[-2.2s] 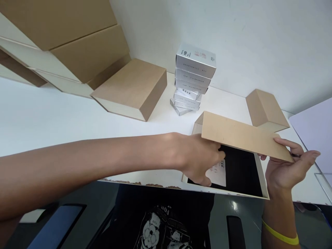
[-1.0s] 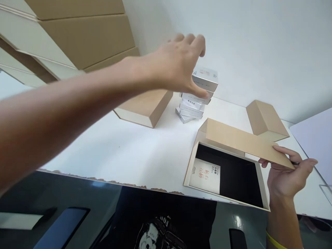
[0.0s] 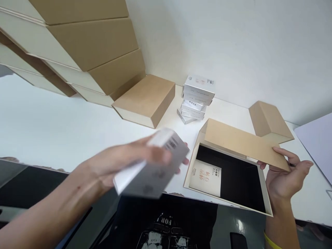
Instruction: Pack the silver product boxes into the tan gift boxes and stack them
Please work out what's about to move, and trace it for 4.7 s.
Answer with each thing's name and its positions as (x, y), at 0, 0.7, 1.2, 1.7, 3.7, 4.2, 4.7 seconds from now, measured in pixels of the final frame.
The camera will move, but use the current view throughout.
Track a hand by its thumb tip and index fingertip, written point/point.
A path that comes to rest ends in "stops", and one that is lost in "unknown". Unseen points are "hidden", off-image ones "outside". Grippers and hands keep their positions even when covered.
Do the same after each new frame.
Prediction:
tan gift box: (232, 167) (232, 165) (231, 163) (230, 165) (227, 169) stops
silver product box: (199, 88) (199, 88) (199, 88) (199, 88) (199, 88) (206, 84) (168, 160)

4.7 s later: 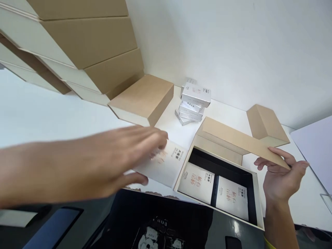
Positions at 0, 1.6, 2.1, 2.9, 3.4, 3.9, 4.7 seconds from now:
tan gift box: (224, 172) (224, 173) (223, 174) (226, 160) (224, 158) (219, 158) (219, 158)
silver product box: (163, 163) (200, 185) stops
silver product box: (197, 95) (197, 95) (175, 99) (251, 207) (246, 201) (235, 198) (235, 201)
left hand: (148, 165)/(163, 154) (182, 72)/(189, 68) (169, 94)/(170, 78) (237, 229)/(240, 190) (233, 235)/(240, 181) (188, 208)/(209, 180) (201, 215)/(212, 187)
right hand: (316, 164)/(268, 151) (316, 160)/(266, 149) (314, 163)/(265, 151) (309, 166)/(267, 160) (313, 172)/(274, 150) (227, 222)/(223, 183) (239, 216)/(221, 192)

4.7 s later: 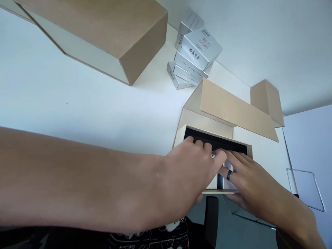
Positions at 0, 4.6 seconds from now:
tan gift box: (220, 135) outside

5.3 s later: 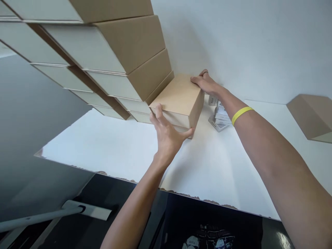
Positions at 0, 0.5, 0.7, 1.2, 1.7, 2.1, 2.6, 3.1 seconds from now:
tan gift box: (177, 100) (177, 95) (181, 93) stops
stack of silver product boxes: (220, 118) (220, 118) (220, 118) (220, 118) (227, 118) (225, 118) (222, 116) (223, 119)
left hand: (190, 131)/(164, 104) (191, 126)/(166, 99) (193, 124)/(167, 97) (200, 128)/(169, 96) (210, 169)/(202, 158) (214, 177)/(206, 165) (212, 179)/(207, 169) unknown
right hand: (190, 77)/(198, 77) (194, 67)/(202, 68) (202, 58)/(210, 61) (231, 108)/(237, 88) (232, 128)/(240, 93) (227, 127)/(240, 91) (224, 124)/(235, 93) (225, 128)/(236, 98)

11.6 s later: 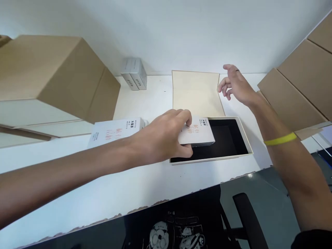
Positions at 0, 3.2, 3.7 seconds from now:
silver product box: hidden (210, 133) (238, 138)
left hand: (184, 145)/(187, 131) (195, 148)/(205, 117) (238, 158)/(228, 129)
right hand: (229, 64)/(220, 72) (248, 180)/(238, 155) (252, 187)/(242, 155)

